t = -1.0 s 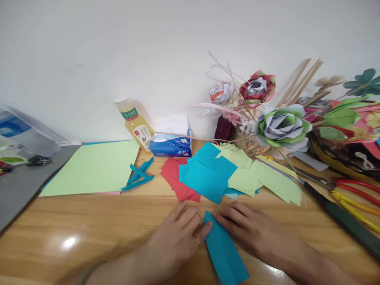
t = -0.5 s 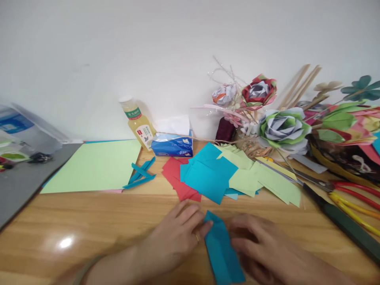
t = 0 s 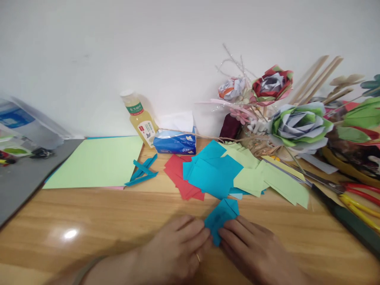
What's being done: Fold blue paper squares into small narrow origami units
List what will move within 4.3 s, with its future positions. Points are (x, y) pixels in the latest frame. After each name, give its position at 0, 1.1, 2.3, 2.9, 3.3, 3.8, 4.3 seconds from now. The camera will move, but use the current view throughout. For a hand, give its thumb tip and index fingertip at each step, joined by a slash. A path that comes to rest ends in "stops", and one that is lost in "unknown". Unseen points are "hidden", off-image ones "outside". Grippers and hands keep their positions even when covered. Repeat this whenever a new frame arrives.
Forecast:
blue origami paper: (221, 219) (219, 215) (221, 215) (217, 210) (216, 200) (215, 238) (219, 244)
left hand: (206, 252)/(212, 242) (206, 251)/(207, 244) (209, 241)/(210, 241) (199, 228)/(201, 226) (199, 222)/(205, 217) (201, 217)/(202, 214) (207, 219)/(201, 215)
right hand: (226, 241)/(222, 242) (224, 228)/(227, 238) (226, 226)/(227, 233) (246, 248)/(229, 240) (229, 238)/(215, 223) (226, 239)/(214, 231) (212, 212)/(214, 215)

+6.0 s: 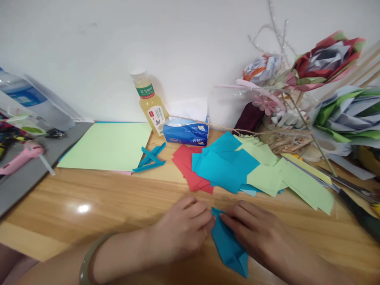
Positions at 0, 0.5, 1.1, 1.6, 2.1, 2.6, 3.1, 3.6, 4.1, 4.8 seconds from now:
blue origami paper: (229, 244) (229, 243) (230, 245) (228, 223) (235, 221) (235, 222) (235, 220) (234, 219) (233, 219) (238, 219)
left hand: (211, 225)/(211, 222) (210, 223)/(211, 221) (212, 231)/(220, 221) (212, 230)/(217, 219) (221, 226)/(219, 228) (226, 236)/(221, 234) (222, 225)/(220, 228) (217, 221)/(220, 228) (215, 222)/(218, 225) (220, 218)/(231, 227)
right hand: (231, 226)/(220, 222) (226, 219)/(214, 216) (241, 230)/(224, 218) (250, 250)/(240, 239) (261, 231)/(252, 231) (255, 229)/(258, 235) (255, 227)/(259, 237) (254, 225)/(258, 235) (251, 224)/(255, 233) (263, 226)/(251, 223)

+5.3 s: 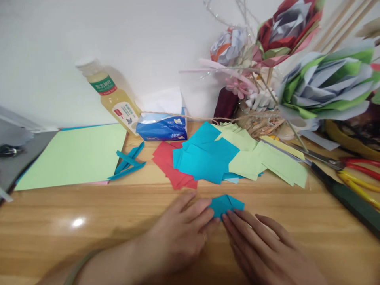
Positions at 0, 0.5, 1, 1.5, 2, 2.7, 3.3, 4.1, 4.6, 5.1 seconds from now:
blue origami paper: (223, 207) (219, 211) (217, 213) (218, 213) (214, 222) (213, 208) (213, 207) (214, 203) stops
left hand: (212, 234)/(219, 221) (201, 246)/(202, 239) (198, 241)/(204, 234) (201, 240)/(199, 241) (212, 228)/(210, 199) (202, 224)/(202, 218) (201, 214)/(203, 213) (198, 207)/(200, 213) (198, 201)/(197, 206) (201, 202)/(207, 200)
right hand: (241, 249)/(223, 228) (250, 255)/(230, 229) (247, 251)/(230, 228) (245, 244)/(228, 224) outside/(199, 278) (240, 224)/(225, 213) (231, 215)/(224, 209) (231, 207)/(228, 209) (228, 201)/(231, 208) (232, 206)/(224, 204)

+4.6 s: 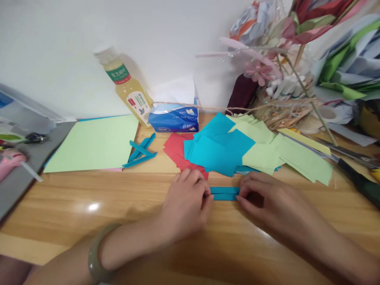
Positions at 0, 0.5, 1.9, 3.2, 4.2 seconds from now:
left hand: (210, 192)/(208, 196) (213, 192)/(219, 191) (212, 217)/(219, 199) (202, 215)/(216, 201) (217, 197)/(215, 201)
right hand: (241, 194)/(244, 202) (246, 198)/(236, 196) (211, 267)/(219, 208) (230, 264)/(230, 207) (238, 199)/(236, 202)

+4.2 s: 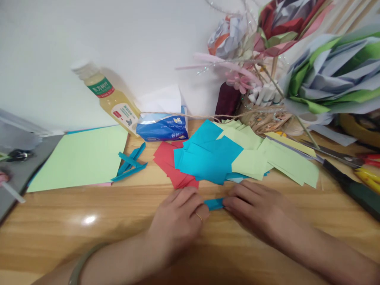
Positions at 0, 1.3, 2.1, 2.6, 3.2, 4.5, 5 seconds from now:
blue origami paper: (214, 204) (220, 205) (221, 202) (225, 197) (206, 207) (220, 205) (219, 205)
left hand: (206, 207)/(206, 210) (210, 208)/(211, 208) (205, 241)/(215, 224) (202, 241)/(213, 225) (171, 248)/(186, 236) (220, 226)/(210, 216) (224, 220)/(216, 220)
right hand: (228, 207)/(227, 210) (238, 201)/(229, 207) (251, 226)/(233, 202) (217, 258)/(203, 215) (222, 255)/(206, 216) (225, 224)/(213, 211) (232, 210)/(230, 217)

